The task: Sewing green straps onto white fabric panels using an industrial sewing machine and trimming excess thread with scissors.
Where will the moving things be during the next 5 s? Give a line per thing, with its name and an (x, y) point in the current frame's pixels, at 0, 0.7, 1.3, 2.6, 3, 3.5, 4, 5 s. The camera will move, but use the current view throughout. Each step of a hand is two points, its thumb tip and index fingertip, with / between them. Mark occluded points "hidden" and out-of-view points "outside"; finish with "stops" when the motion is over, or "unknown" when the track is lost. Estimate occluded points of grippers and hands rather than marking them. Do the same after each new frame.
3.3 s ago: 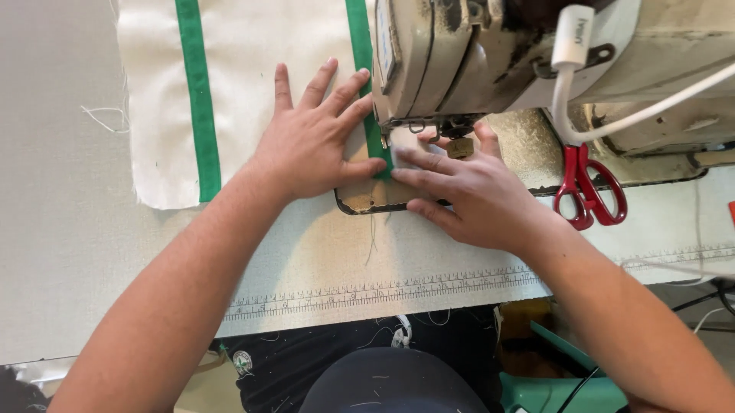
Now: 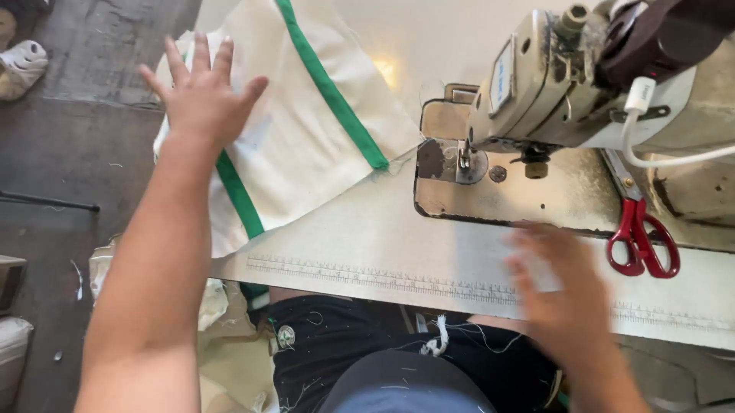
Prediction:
white fabric panel with green strap: (287, 126) (264, 184) (330, 216) (300, 240) (304, 238) (302, 234) (267, 222) (249, 226)
red-handled scissors: (633, 209) (633, 209) (633, 209) (626, 220) (480, 340) (434, 299) (509, 283) (425, 307)
left hand: (273, 79)/(234, 41) (238, 161)/(204, 138) (329, 229)/(318, 180) (394, 236)/(386, 183) (400, 256)/(375, 192) (401, 255)/(373, 191) (333, 233)/(294, 172) (344, 253)/(312, 174)
right hand: (526, 253)/(526, 228) (349, 241)/(351, 211) (347, 248)/(355, 194) (625, 260)/(636, 249) (484, 381)/(492, 400) (425, 341)/(446, 352) (518, 315)/(496, 349) (433, 352)/(444, 358)

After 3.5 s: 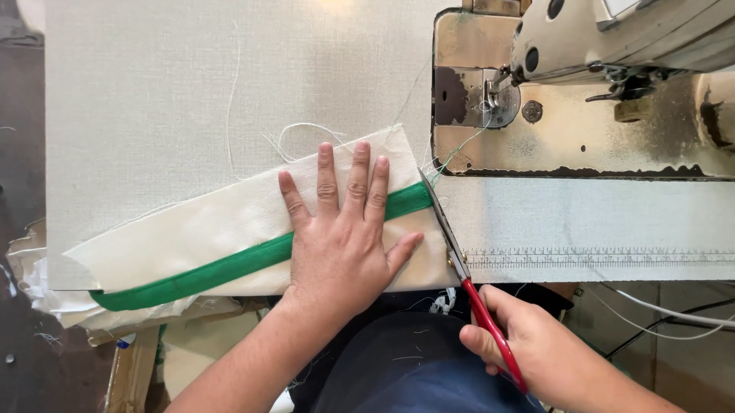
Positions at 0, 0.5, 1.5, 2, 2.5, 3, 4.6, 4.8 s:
white fabric panel with green strap: (293, 224) (241, 210) (224, 209) (229, 210) (184, 173) (259, 123) (208, 213) (208, 103)
red-handled scissors: (465, 281) (553, 255) (457, 293) (428, 263) (576, 232) (693, 145) stops
left hand: (425, 236)/(385, 155) (336, 217)/(266, 136) (351, 240)/(295, 137) (361, 250)/(300, 144) (260, 112)/(198, 18) (253, 60)/outside outside outside
right hand: (458, 331)/(479, 336) (568, 293)/(533, 325) (471, 344)/(479, 344) (434, 303)/(445, 309) (570, 281)/(582, 277) (535, 178)/(552, 137) (362, 348)/(336, 357) (514, 179)/(521, 138)

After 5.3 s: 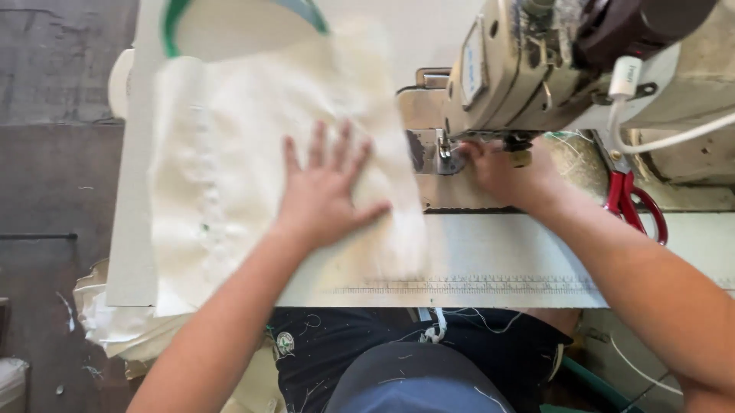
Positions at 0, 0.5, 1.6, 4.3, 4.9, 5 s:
white fabric panel with green strap: (281, 166) (286, 199) (200, 199) stops
pale yellow lining sheet: hidden hidden hidden (295, 311) (284, 247) (243, 255)
left hand: (392, 204)/(370, 138) (237, 146)/(205, 103) (205, 372)/(205, 370) unknown
right hand: (477, 144)/(475, 145) (426, 253)/(420, 201) (421, 346)/(421, 340) (352, 251)/(338, 213) (359, 190)/(358, 122) (326, 231)/(316, 178)

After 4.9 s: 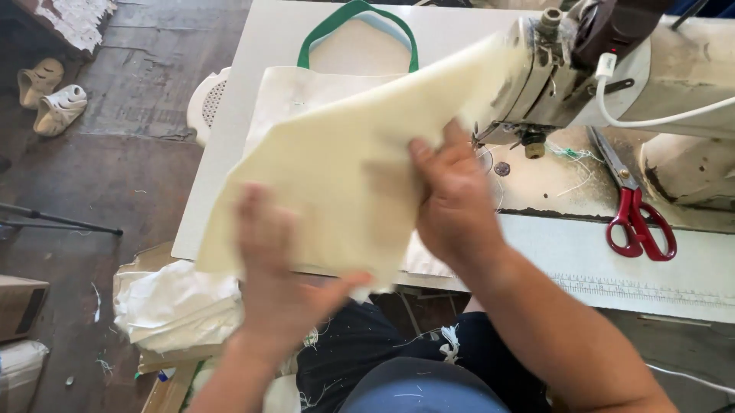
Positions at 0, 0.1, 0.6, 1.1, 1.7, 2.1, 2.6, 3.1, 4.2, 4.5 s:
white fabric panel with green strap: (322, 98) (322, 98) (322, 98) (322, 98) (322, 98) hidden hidden hidden (392, 39) (386, 42)
pale yellow lining sheet: (350, 184) (315, 193) (283, 326) (327, 73) (349, 157) (349, 163) (343, 166) (356, 166) (356, 150) (355, 149)
left hand: (357, 261)/(272, 206) (374, 256)/(337, 208) (233, 341)/(251, 325) (172, 87)/(178, 67) (272, 229)/(283, 218) (211, 206)/(203, 201) (231, 212)/(221, 209) (224, 212)/(213, 197) (469, 139)/(470, 120) (470, 139)/(472, 119)
right hand: (416, 139)/(418, 96) (383, 177)/(378, 142) (408, 268)/(381, 286) (477, 152)/(438, 93) (448, 257)/(432, 241) (451, 268)/(446, 232) (463, 257)/(448, 246) (446, 258)/(446, 248) (468, 246)/(467, 220) (468, 248)/(468, 220)

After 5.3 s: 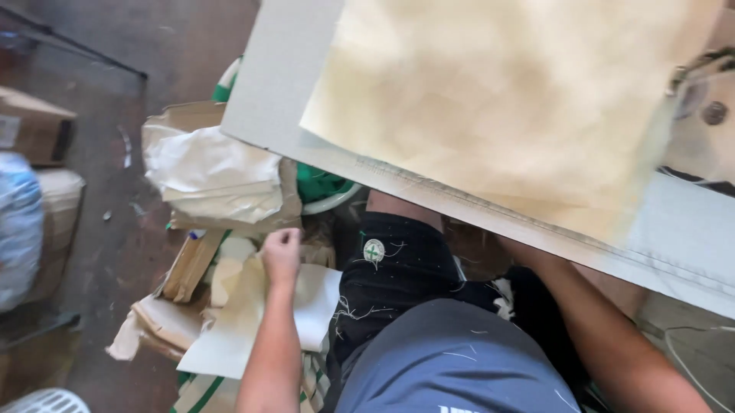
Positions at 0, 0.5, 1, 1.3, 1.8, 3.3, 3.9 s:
white hemmed pocket piece: hidden hidden (245, 166) (265, 177) (250, 202) (511, 124) (505, 109)
left hand: (304, 228)/(302, 230) (267, 172)/(262, 169) (240, 156)/(231, 170) (260, 155)/(252, 175) (248, 201)/(252, 193) (397, 15)/(370, 4) (633, 85)/(672, 49)
right hand: (466, 272)/(458, 274) (465, 231)/(463, 235) (450, 256)/(449, 245) (478, 269)/(478, 266) (445, 327)/(407, 275) (708, 142)/(727, 128) (734, 109)/outside

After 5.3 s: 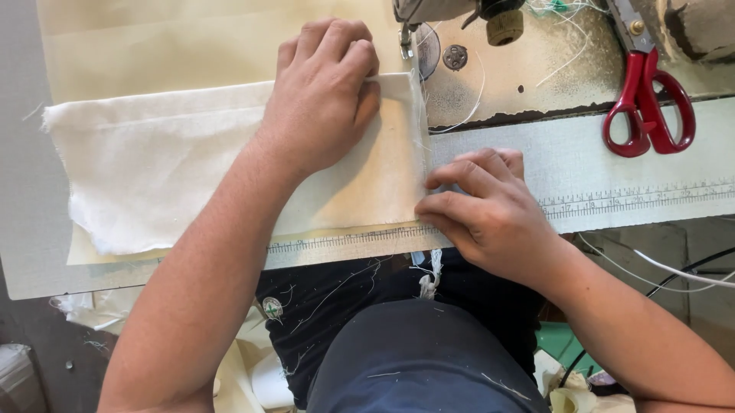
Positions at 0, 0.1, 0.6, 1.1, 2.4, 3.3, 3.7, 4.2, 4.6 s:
pale yellow lining sheet: (224, 57) (224, 57) (224, 57) (224, 57) (224, 57) (223, 10) (230, 8) (242, 4) (234, 29)
white hemmed pocket piece: (235, 161) (237, 159) (234, 154) (236, 152) (243, 157) (245, 136) (248, 136) (247, 124) (240, 125)
left hand: (371, 84)/(363, 73) (372, 85)/(364, 73) (369, 83)/(365, 71) (380, 78)/(365, 65) (282, 102)/(281, 75) (396, 115)/(404, 57) (404, 122)/(405, 65) (408, 129)/(413, 71) (389, 192)/(383, 174)
right hand: (420, 212)/(422, 210) (425, 211)/(426, 209) (434, 193)/(429, 193) (442, 202)/(417, 207) (412, 207)/(402, 175) (414, 166)/(408, 100) (417, 152)/(414, 85) (438, 67)/(434, 24) (456, 187)/(450, 178)

